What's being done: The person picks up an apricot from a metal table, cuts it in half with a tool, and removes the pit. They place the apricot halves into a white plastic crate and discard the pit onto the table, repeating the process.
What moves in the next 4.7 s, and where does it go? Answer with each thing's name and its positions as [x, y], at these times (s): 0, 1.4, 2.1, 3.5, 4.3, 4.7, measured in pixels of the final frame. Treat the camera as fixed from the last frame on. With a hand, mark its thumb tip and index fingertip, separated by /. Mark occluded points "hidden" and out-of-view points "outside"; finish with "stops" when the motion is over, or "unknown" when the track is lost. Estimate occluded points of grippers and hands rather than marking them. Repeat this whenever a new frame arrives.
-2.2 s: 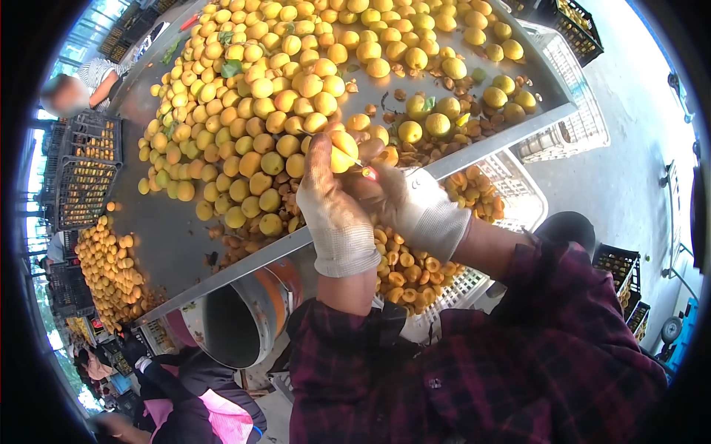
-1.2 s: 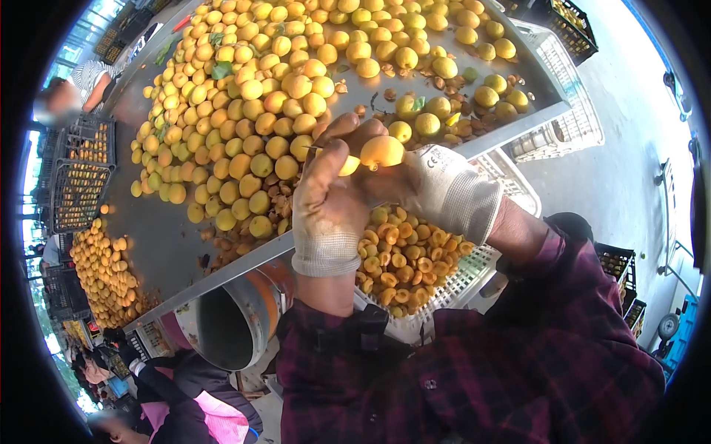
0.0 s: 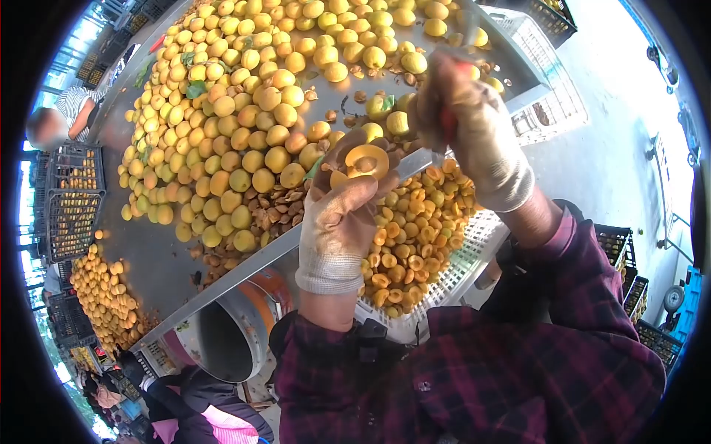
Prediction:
red-handled pitting knife: [450, 83] [426, 119] [515, 41] [377, 93] [363, 127] [351, 145]
orange-yellow apricot: [364, 164] [363, 183] hidden hidden hidden hidden
yellow apricot: [492, 85] [492, 85] [498, 84] [318, 143] [338, 156] [327, 165]
left hand: [372, 184]/[362, 136] [377, 183]/[368, 156] [450, 207]/[445, 191] [325, 157]/[296, 121] [318, 174]/[313, 128] [309, 172]/[316, 131]
right hand: [428, 74]/[401, 107] [425, 92]/[411, 100] [498, 48]/[493, 51] [366, 113]/[361, 118] [365, 143]/[366, 137] [353, 174]/[362, 139]

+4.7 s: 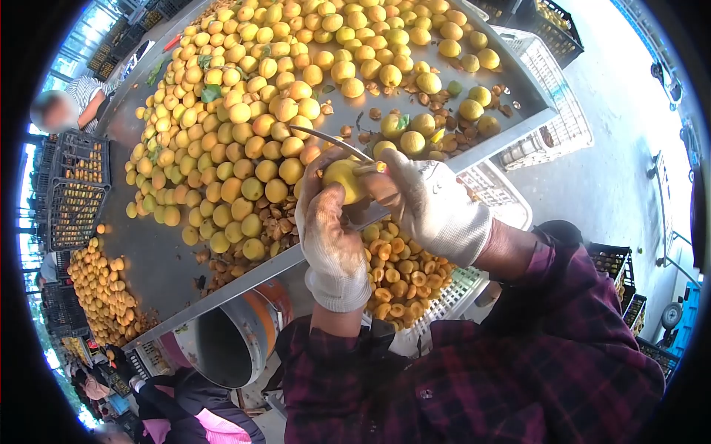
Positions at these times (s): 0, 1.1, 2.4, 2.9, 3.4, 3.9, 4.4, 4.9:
red-handled pitting knife: [372, 164] [377, 161] [356, 195] [353, 185] [350, 195] [351, 180] [345, 201] [349, 194]
yellow apricot: [345, 181] [313, 167] [318, 183] [314, 174] [314, 185] [306, 173] [314, 185] [313, 186]
left hand: [332, 188]/[338, 148] [282, 160]/[316, 135] [305, 171]/[330, 153] [311, 161]/[324, 148] [305, 173]/[328, 158] [303, 160]/[315, 151] [297, 166]/[321, 158] [303, 169]/[323, 158]
right hand: [373, 192]/[383, 159] [382, 168]/[392, 195] [348, 216]/[355, 207] [342, 207]/[354, 196] [341, 216]/[351, 208] [340, 195]/[351, 210] [336, 215]/[342, 214] [342, 215]/[346, 204]

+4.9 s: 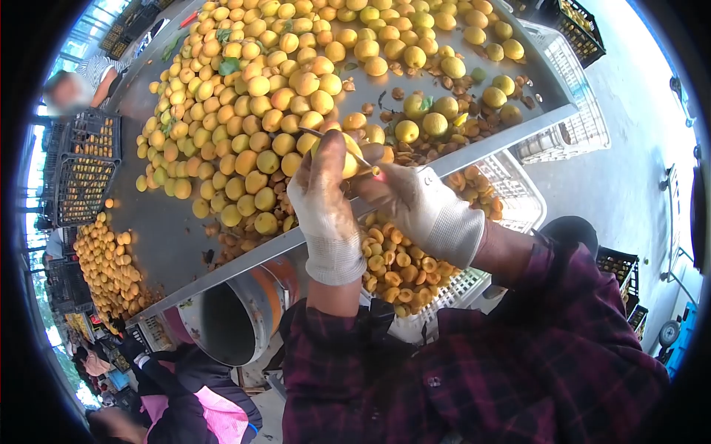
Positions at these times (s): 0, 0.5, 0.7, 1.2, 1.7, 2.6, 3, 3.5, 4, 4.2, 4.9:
red-handled pitting knife: [371, 169] [392, 175] [423, 108] [528, 35] [536, 55] [409, 106] [431, 119] [409, 135] [405, 142] [404, 148] [389, 143]
yellow apricot: [338, 155] [284, 155] [320, 145] [508, 49] [544, 92] stops
greenish-yellow apricot: [493, 98] [493, 98] [493, 98] [493, 98] [493, 98] [380, 151] [361, 158] [374, 164] [370, 166] [368, 166] [357, 164]
left hand: [327, 138]/[346, 130] [258, 151]/[298, 128] [316, 146]/[327, 109] [402, 152]/[393, 112] [402, 151]/[404, 123] [364, 155]/[374, 134] [344, 152]/[353, 122] [366, 156]/[378, 120] [360, 159]/[376, 126] [362, 165]/[373, 126] [353, 158]/[363, 130]
right hand: [363, 189]/[367, 179] [382, 200]/[392, 194] [393, 164]/[388, 129] [505, 71]/[504, 46] [529, 78]/[527, 58] [405, 158]/[393, 127] [433, 137]/[429, 139] [420, 152]/[415, 154] [412, 162]/[418, 154] [410, 170]/[412, 151] [418, 148]/[409, 194]

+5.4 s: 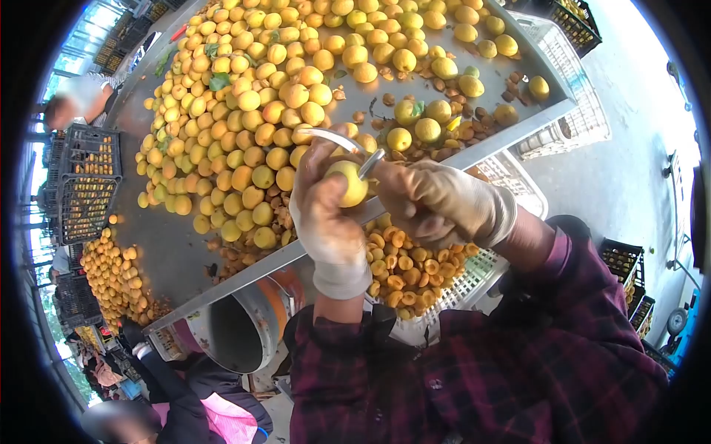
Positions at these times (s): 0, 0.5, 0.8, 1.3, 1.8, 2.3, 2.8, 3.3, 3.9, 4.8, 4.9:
red-handled pitting knife: [370, 161] [387, 157] [400, 166] [406, 185] [409, 188] [406, 199] [376, 209] [375, 203] [371, 192] [364, 195] [364, 191]
greenish-yellow apricot: [345, 183] [333, 170] [332, 167] [342, 175] [344, 187] [347, 193] [342, 185] [332, 187] [340, 170] stops
left hand: [335, 178]/[337, 138] [304, 177]/[316, 127] [324, 188]/[308, 120] [333, 193]/[328, 122] [337, 200]/[344, 130] [347, 207]/[343, 129] [322, 176]/[313, 123] [335, 185]/[326, 142] [326, 160]/[336, 138] [303, 170]/[342, 145] [303, 167]/[345, 142]
right hand: [383, 168]/[399, 209] [394, 172]/[399, 208] [400, 178]/[402, 193] [409, 206]/[408, 191] [416, 207]/[415, 192] [408, 214]/[410, 205] [367, 228]/[368, 220] [368, 224]/[373, 224] [359, 201]/[356, 212] [355, 215]/[354, 194] [357, 212]/[360, 196]

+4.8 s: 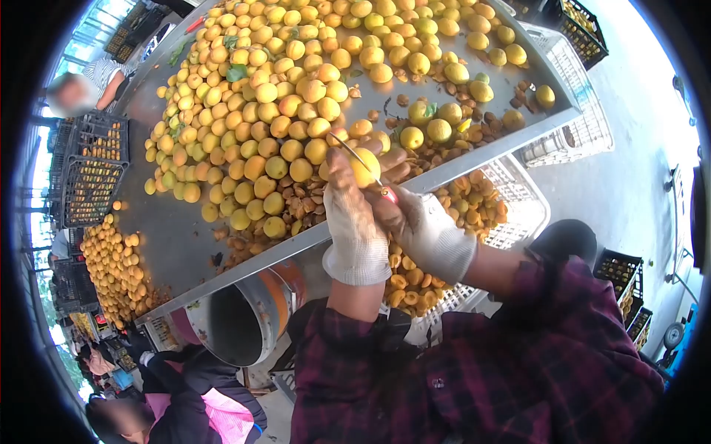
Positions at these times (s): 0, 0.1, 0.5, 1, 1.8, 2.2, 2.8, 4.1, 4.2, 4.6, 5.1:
red-handled pitting knife: [381, 186] [379, 184] [381, 174] [390, 190] [376, 192] [380, 185] [372, 187] [465, 137] [478, 126] [493, 147] [525, 87]
greenish-yellow apricot: [360, 168] [358, 164] [342, 159] [358, 173] [350, 172] [345, 167] [344, 169] [424, 214] [405, 226] [402, 221] [401, 202]
left hand: [327, 157]/[361, 138] [328, 153]/[365, 136] [352, 152]/[347, 137] [337, 157]/[365, 156] [334, 154]/[365, 151] [340, 153]/[349, 145] [324, 152]/[348, 142] [421, 226]/[438, 174] [405, 230]/[436, 157] [397, 219]/[429, 173] [375, 156]/[437, 159]
right hand: [372, 204]/[370, 186] [372, 203]/[375, 189] [377, 190]/[385, 208] [379, 204]/[386, 199] [365, 206]/[368, 208] [373, 203]/[385, 208] [362, 205]/[373, 215] [446, 190]/[424, 184] [465, 175]/[436, 174] [452, 217]/[433, 172] [504, 92]/[453, 119]

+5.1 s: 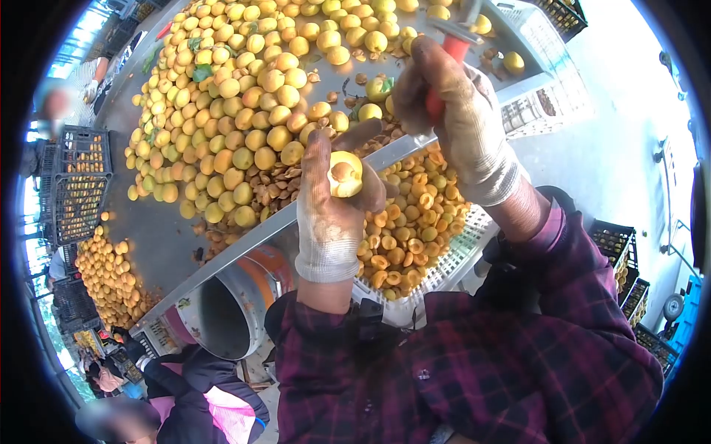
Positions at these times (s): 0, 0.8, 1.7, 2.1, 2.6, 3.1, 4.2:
red-handled pitting knife: [457, 39] [429, 116] [439, 103] [426, 115] [415, 131] [406, 115] [401, 133]
greenish-yellow apricot: [343, 174] [331, 184] [327, 172] [319, 164] [323, 167] [333, 165] [349, 154]
left hand: [309, 131]/[382, 129] [300, 146]/[351, 155] [292, 140]/[334, 149] [291, 141]/[326, 135] [315, 150]/[318, 145] [308, 150]/[321, 138] [323, 130]/[357, 123]
right hand: [428, 45]/[387, 84] [357, 133]/[358, 140] [372, 117]/[363, 112] [358, 116]/[356, 124] [356, 124]/[345, 136] [357, 115]/[350, 127] [392, 111]/[381, 125]

